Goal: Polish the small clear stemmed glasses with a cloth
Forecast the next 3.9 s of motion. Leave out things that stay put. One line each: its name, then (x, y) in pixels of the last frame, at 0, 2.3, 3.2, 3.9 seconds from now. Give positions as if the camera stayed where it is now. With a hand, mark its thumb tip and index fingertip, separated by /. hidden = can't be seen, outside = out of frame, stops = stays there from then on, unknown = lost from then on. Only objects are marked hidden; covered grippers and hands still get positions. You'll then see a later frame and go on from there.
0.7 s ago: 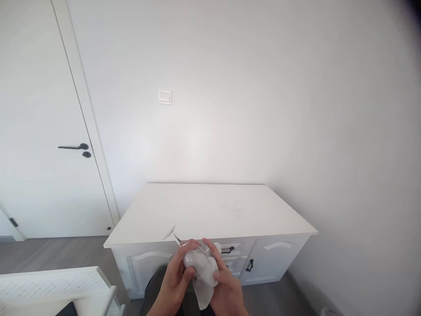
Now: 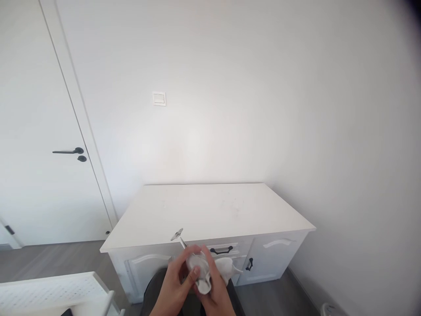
clear stemmed glass: (194, 262) (184, 271) (187, 270) (189, 279)
white polishing cloth: (212, 270) (200, 271) (206, 273) (206, 285)
left hand: (198, 266)/(198, 250) (172, 250)/(168, 260) (169, 253)/(168, 260) (168, 254)/(165, 253)
right hand: (195, 281)/(202, 245) (195, 282)/(194, 253) (209, 266)/(215, 250) (219, 257)/(210, 268)

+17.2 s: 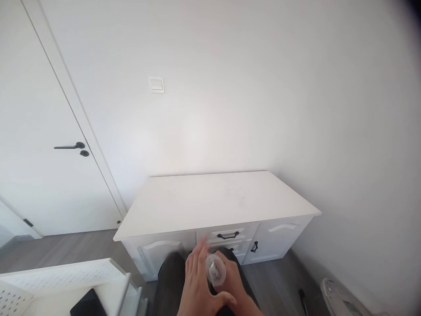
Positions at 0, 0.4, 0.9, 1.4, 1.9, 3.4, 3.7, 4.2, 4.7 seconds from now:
clear stemmed glass: (215, 270) (226, 209) (230, 198) (231, 196) (231, 193) stops
clear stemmed glass: (172, 191) (172, 191) (172, 191) (172, 191) (172, 191) (186, 225) (178, 235) (171, 241) (165, 244)
white polishing cloth: hidden (228, 221) (231, 208) (230, 207) (225, 209) hidden (203, 242) (191, 246) (185, 250)
left hand: (225, 289)/(212, 251) (215, 288)/(210, 282) (216, 297)/(210, 290) unknown
right hand: (208, 273)/(207, 276) (224, 215)/(227, 217) (226, 207)/(230, 206) (227, 206)/(231, 205) (223, 211)/(226, 209) unknown

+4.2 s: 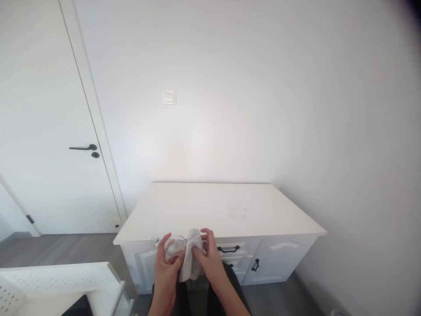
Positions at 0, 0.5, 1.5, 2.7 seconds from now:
clear stemmed glass: (172, 246) (166, 249) (176, 248) (193, 266)
white polishing cloth: (191, 254) (186, 257) (201, 256) (210, 272)
left hand: (185, 246)/(171, 235) (181, 246)/(166, 236) (179, 247)/(173, 236) (202, 266)/(200, 255)
right hand: (194, 245)/(197, 237) (189, 253)/(190, 243) (211, 244)/(207, 252) (205, 292)/(203, 262)

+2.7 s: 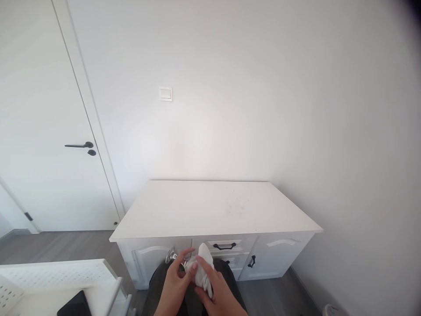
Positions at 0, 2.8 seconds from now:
clear stemmed glass: (187, 262) (195, 275)
right hand: (199, 288)/(197, 258) (205, 270)/(201, 269)

